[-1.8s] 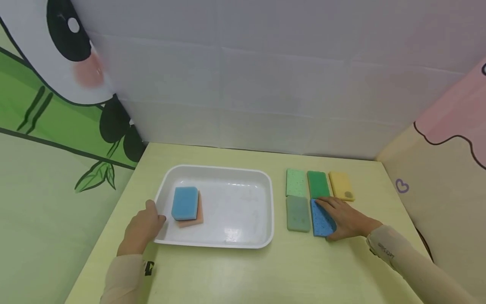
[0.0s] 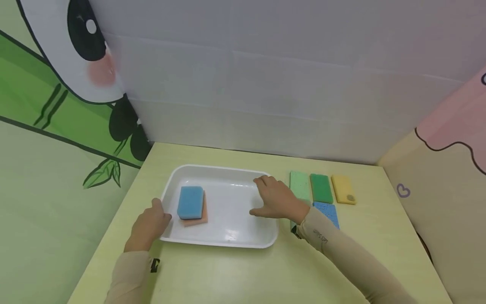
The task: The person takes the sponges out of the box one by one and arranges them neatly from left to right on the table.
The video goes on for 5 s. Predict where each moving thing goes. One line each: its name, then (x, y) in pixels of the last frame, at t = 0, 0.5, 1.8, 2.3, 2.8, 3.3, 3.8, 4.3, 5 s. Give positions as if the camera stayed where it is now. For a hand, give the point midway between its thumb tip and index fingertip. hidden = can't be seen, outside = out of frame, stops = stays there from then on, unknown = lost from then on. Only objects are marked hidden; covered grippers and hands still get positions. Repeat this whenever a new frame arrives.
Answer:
smooth light blue sponge: (191, 203) (191, 203) (197, 206) (232, 213) (284, 218) (329, 228) (351, 231) stops
left hand: (157, 212) (154, 213) (152, 214) (148, 215) (147, 215) (147, 215) (150, 214) stops
right hand: (246, 196) (198, 200) (185, 205) (221, 211) (272, 215) (316, 226) (340, 229) (340, 231) (336, 228)

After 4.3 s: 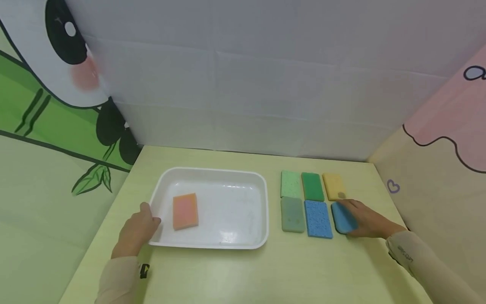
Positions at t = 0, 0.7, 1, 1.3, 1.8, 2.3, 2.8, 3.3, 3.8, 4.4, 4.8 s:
smooth light blue sponge: (345, 217) (344, 217) (345, 192) stops
pink-orange sponge: (185, 211) (185, 211) (185, 211) (185, 211) (185, 211) (185, 211) (185, 211) (196, 203) (196, 203) (205, 198) (229, 195)
left hand: (146, 216) (145, 216) (145, 216) (146, 216) (151, 214) (155, 212) (158, 211) stops
right hand: (334, 217) (329, 214) (316, 211) (294, 204) (258, 192) (227, 189) (199, 197) (186, 204) (188, 203) (198, 197) (220, 194)

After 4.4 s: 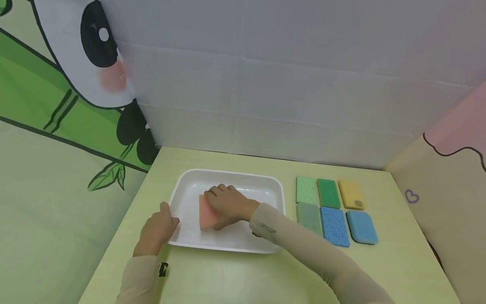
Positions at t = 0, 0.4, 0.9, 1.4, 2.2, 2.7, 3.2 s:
pink-orange sponge: (211, 211) (235, 212) (274, 217) (313, 237) (314, 262) stops
right hand: (204, 209) (226, 211) (265, 216) (304, 234) (301, 259) stops

